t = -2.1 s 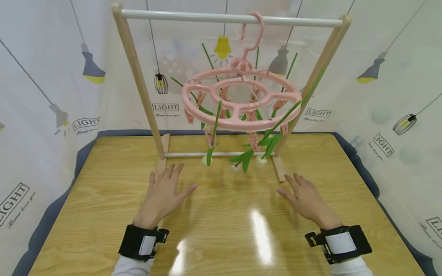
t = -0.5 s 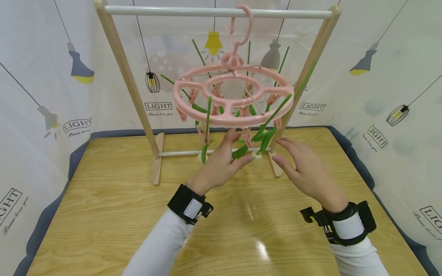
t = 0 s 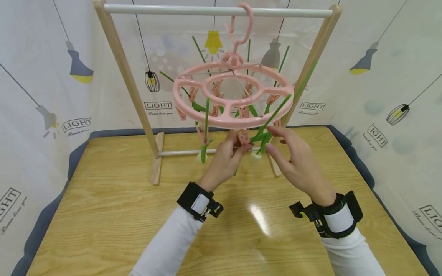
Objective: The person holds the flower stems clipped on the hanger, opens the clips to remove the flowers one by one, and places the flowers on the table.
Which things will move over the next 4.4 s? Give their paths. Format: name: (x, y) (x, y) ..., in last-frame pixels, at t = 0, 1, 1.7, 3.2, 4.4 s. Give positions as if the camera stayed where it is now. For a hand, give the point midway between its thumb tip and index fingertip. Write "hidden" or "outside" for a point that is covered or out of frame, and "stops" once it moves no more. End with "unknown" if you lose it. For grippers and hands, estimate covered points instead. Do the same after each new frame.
pink tulip: (259, 132) (249, 143) (251, 143) (250, 143) (273, 144)
left hand: (249, 139) (239, 141) (240, 139) (239, 144) (225, 140)
right hand: (266, 138) (270, 129) (262, 132) (256, 134) (285, 126)

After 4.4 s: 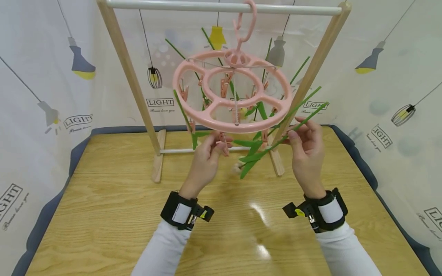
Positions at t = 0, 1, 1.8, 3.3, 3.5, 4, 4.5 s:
pink tulip: (276, 144) (319, 139) (328, 142) (314, 163) (311, 164) (302, 158) (298, 162)
left hand: (228, 139) (221, 136) (217, 135) (216, 134) stops
right hand: (289, 126) (327, 110) (326, 111) (306, 141) (303, 145) (300, 155) (295, 159)

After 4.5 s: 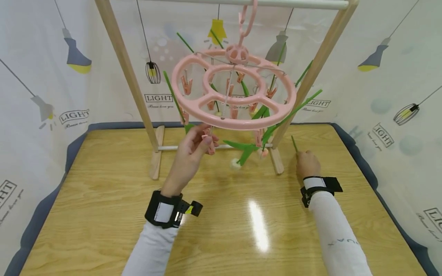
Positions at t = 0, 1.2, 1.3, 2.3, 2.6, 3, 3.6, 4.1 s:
pink tulip: (299, 161) (305, 174) stops
white tulip: (278, 125) (278, 125) (278, 125) (280, 123) (280, 123) (278, 125) (272, 129) (261, 134)
left hand: (213, 131) (214, 128) (214, 128) (213, 130) (215, 134) (227, 148) (240, 142) (245, 141)
right hand: (295, 157) (295, 154) (295, 150) (292, 111) (290, 114) (286, 119) (278, 122) (269, 124)

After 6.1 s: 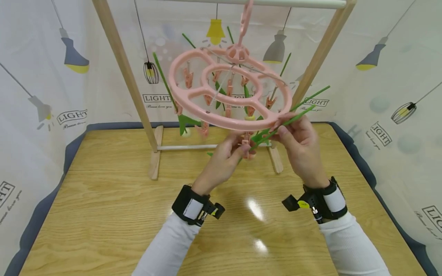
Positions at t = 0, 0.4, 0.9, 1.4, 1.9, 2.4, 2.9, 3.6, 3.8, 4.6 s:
white tulip: (262, 138) (263, 137) (262, 139) (261, 137) (260, 141) (266, 140) (274, 141) (292, 137) (302, 135) (319, 131)
left hand: (251, 137) (251, 138) (248, 136) (247, 138) (244, 139) (237, 134) (229, 131) (222, 130) stops
right hand: (277, 124) (277, 119) (274, 122) (270, 121) (270, 121) (276, 120) (287, 116) (305, 108) (313, 105) (329, 99)

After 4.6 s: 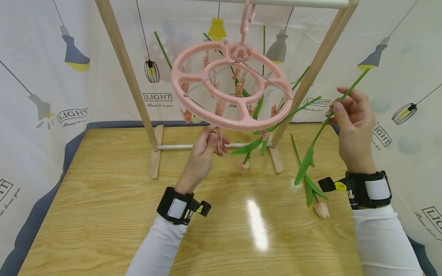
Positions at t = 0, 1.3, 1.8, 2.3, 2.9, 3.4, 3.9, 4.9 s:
white tulip: (320, 131) (351, 132) (348, 145) (344, 153) (337, 157) (333, 161) (323, 169) (308, 165)
right hand: (331, 99) (350, 99) (341, 113) (333, 121) (326, 129) (322, 133) (312, 140) (302, 150)

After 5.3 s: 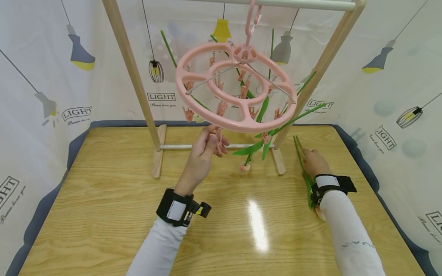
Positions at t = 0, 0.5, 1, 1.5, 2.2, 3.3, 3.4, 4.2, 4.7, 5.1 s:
pink tulip: (277, 130) (277, 130) (277, 130) (277, 130) (282, 127) (266, 138) (264, 139) (256, 141) (258, 139) (261, 140)
left hand: (220, 129) (221, 129) (222, 127) (222, 128) (221, 128) (242, 140) (243, 139) (237, 140) (241, 138) (246, 142)
right hand: (300, 153) (300, 151) (306, 133) (298, 122) (278, 128) (260, 140) (258, 140) (265, 133) (273, 124) (277, 119)

